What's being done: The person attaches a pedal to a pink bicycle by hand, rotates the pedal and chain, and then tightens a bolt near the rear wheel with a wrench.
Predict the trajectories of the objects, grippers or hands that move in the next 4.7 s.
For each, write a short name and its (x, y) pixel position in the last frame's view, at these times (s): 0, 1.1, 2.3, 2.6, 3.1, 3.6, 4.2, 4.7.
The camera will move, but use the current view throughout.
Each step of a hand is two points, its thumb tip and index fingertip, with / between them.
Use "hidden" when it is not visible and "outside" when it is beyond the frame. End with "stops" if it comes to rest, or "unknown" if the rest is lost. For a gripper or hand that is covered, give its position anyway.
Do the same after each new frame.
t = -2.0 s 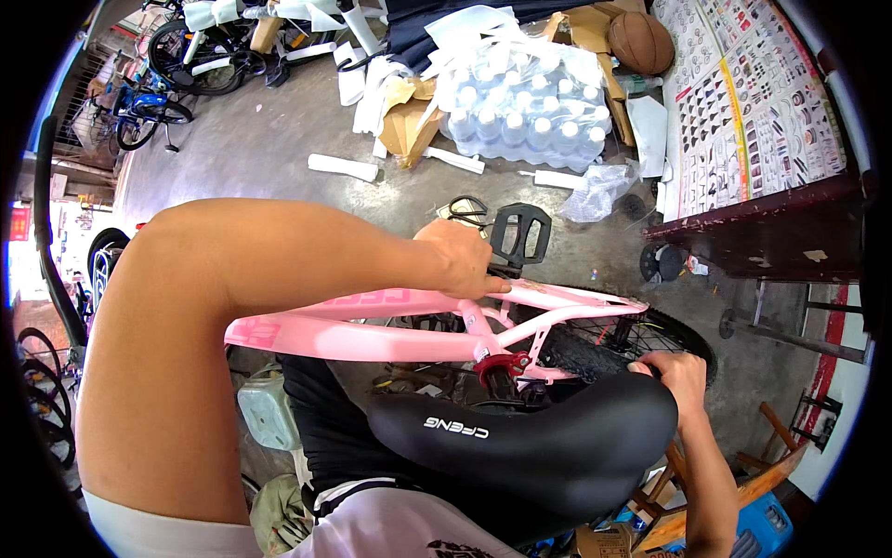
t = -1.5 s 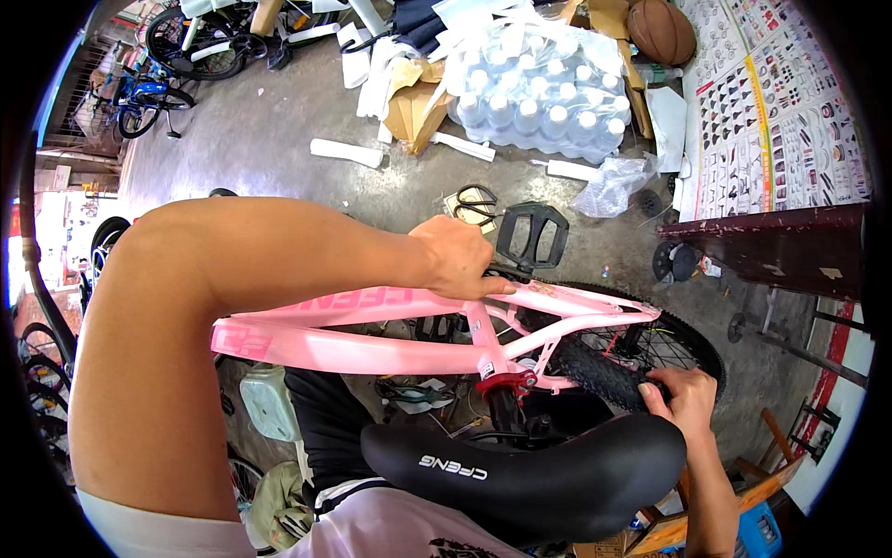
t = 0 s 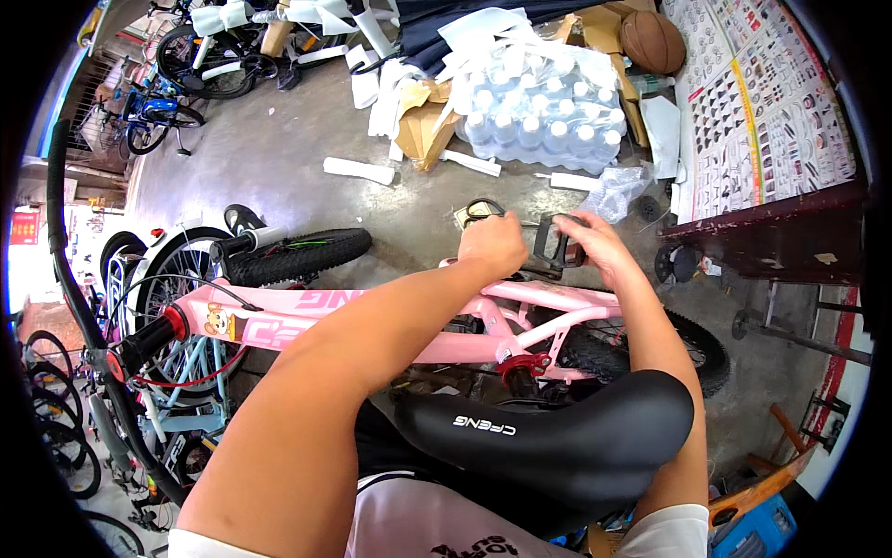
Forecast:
pink bicycle: (467, 339) (463, 371) (462, 348) (465, 360) (461, 365) (460, 356) (460, 344) (454, 346)
left hand: (518, 233)/(507, 237) (515, 219)/(498, 242) (520, 227)/(506, 240) (516, 230)/(500, 243) (516, 233)/(503, 247) (530, 234)/(512, 246) (515, 271)/(507, 263) (497, 271)/(490, 261)
right hand: (564, 217)/(572, 220) (557, 241)/(562, 229) (557, 242)/(565, 232) (554, 242)/(562, 232) (554, 244)/(560, 232) (558, 240)/(567, 228) (555, 239)/(569, 234) (550, 236)/(565, 233)

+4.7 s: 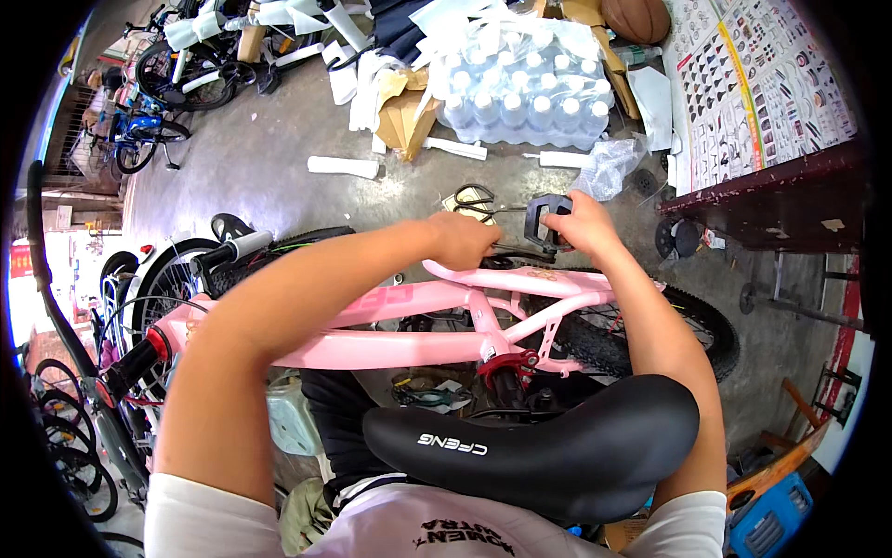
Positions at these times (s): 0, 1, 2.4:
pink bicycle: (449, 339) (424, 328) (322, 407)
black bicycle pedal: (549, 222) (545, 276) (545, 276)
dark steel open-end wrench: (513, 250) (382, 406) outside
left hand: (486, 258)/(480, 248) (377, 410)/(384, 401) (163, 511)/(110, 481)
right hand: (541, 217)/(558, 213) (687, 158)/(670, 144) (729, 221)/(731, 212)

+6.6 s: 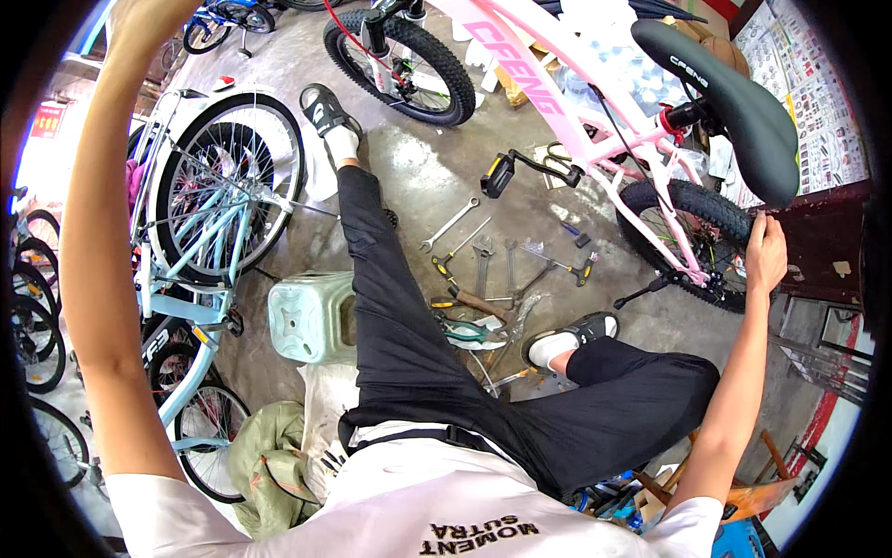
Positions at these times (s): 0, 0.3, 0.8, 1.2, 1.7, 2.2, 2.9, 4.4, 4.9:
pink bicycle: (564, 98) (562, 96) (562, 103) (574, 120) (531, 110) (525, 118) (525, 118) (544, 113) (543, 114)
left hand: outside (396, 85)/(420, 59) (446, 72)/(446, 67) (450, 85)/(460, 72) (491, 338)/(488, 322) (478, 322)/(472, 318) (481, 294)/(476, 292) (500, 288)/(503, 250) (500, 285)/(503, 251)
right hand: (762, 214)/(763, 222) (765, 223)/(767, 227) (759, 224)/(765, 225) (759, 211)/(761, 222) (689, 169)/(699, 169) (688, 165)/(701, 185) (681, 182)/(702, 189) (676, 159)/(700, 172) (676, 156)/(697, 169)

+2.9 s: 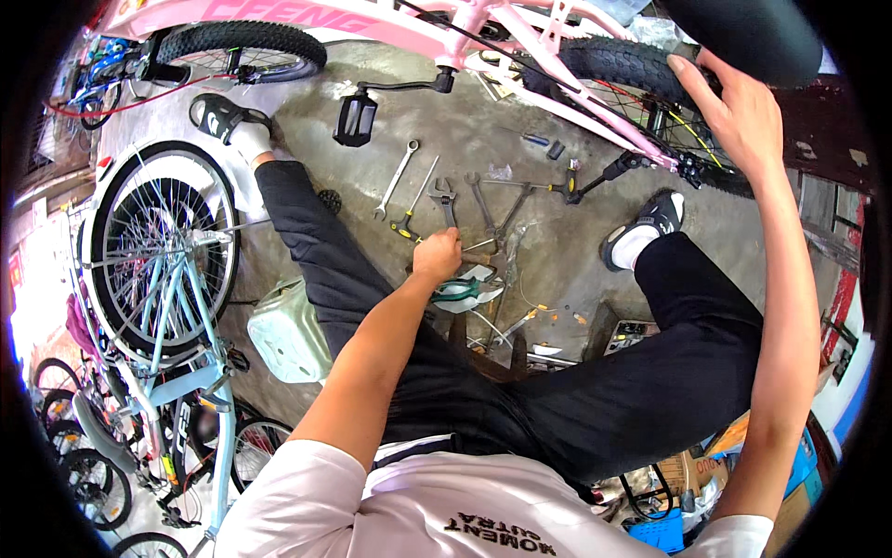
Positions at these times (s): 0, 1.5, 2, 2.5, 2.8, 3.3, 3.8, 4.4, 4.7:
pink bicycle: (425, 31) (464, 8) (463, 10) (460, 12) (462, 14) (458, 13) (451, 18) (454, 37) (465, 48)
left hand: (459, 242)/(453, 241) (478, 228)/(468, 184) (477, 226)/(469, 184) (477, 223)/(468, 186) (478, 222)/(469, 186) (479, 227)/(468, 184) (506, 232)/(499, 233) (480, 204)/(472, 211) (463, 212)/(453, 211)
right hand: (678, 65)/(704, 69) (664, 34)/(699, 48) (662, 29)/(694, 44) (663, 30)/(696, 44) (665, 31)/(698, 45) (663, 28)/(695, 43) (678, 36)/(695, 39) (659, 27)/(692, 44) (667, 33)/(700, 52)

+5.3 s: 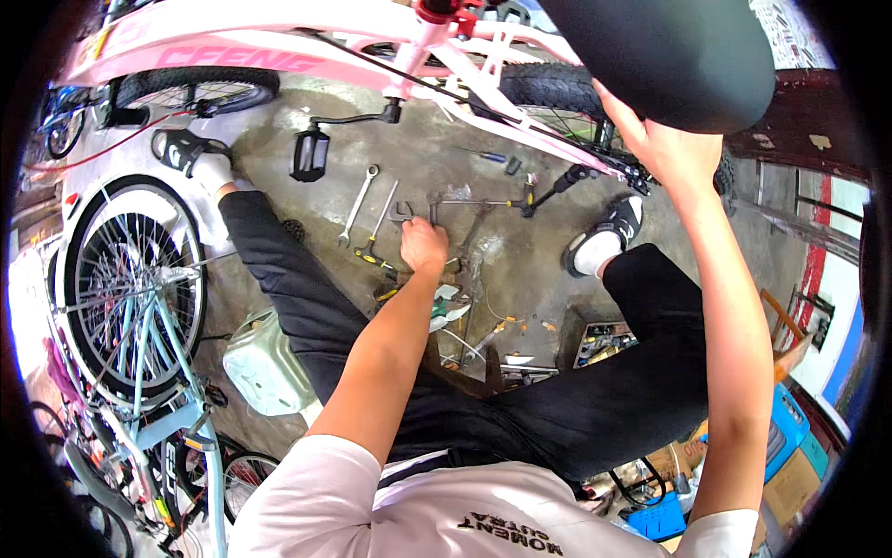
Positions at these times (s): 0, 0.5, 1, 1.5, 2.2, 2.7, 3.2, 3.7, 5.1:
pink bicycle: (383, 59) (372, 59) (339, 60) (362, 86) (391, 69) (380, 60) stops
dark steel open-end wrench: (433, 213) (432, 213) (453, 241) (668, 387) (621, 219) (574, 183) (566, 170) (576, 174) (568, 171)
left hand: (436, 227)/(420, 226) (433, 230)/(418, 226) (441, 228)/(429, 218) (589, 288)/(594, 272) outside outside outside outside unknown
right hand: (603, 99)/(633, 74) (591, 91)/(622, 67) (588, 78)/(624, 79) (591, 229)/(557, 223) (570, 195)/(545, 202) (508, 169)/(512, 167) (505, 138)/(507, 140) (519, 124)/(509, 140) (512, 122)/(505, 140)

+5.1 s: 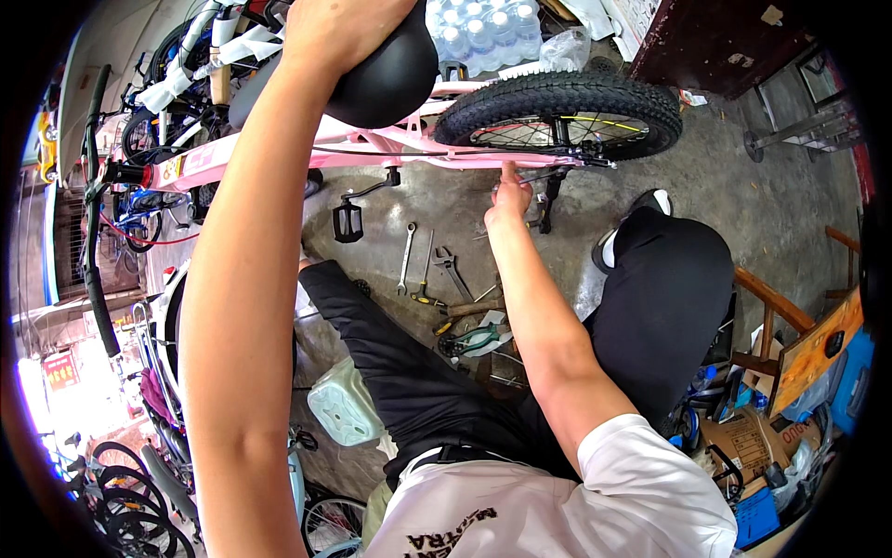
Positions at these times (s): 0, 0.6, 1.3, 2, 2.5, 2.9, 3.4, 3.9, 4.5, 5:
pink bicycle: (355, 146) (358, 148) (388, 144) (408, 146) (437, 158) (441, 161) (437, 158) (415, 128) (427, 138) (432, 141)
dark steel open-end wrench: (535, 177) (572, 215) (598, 178) (602, 168) (614, 168) (612, 168) (613, 168) (631, 198) (612, 164) (609, 169)
right hand: (505, 157)/(511, 174) (561, 216)/(552, 231) (602, 187)/(612, 184) (607, 178)/(629, 182) (620, 176)/(637, 183) (617, 174)/(636, 182) (618, 172)/(638, 182) (652, 205)/(659, 202) (632, 175)/(645, 172) (624, 179)/(641, 180)

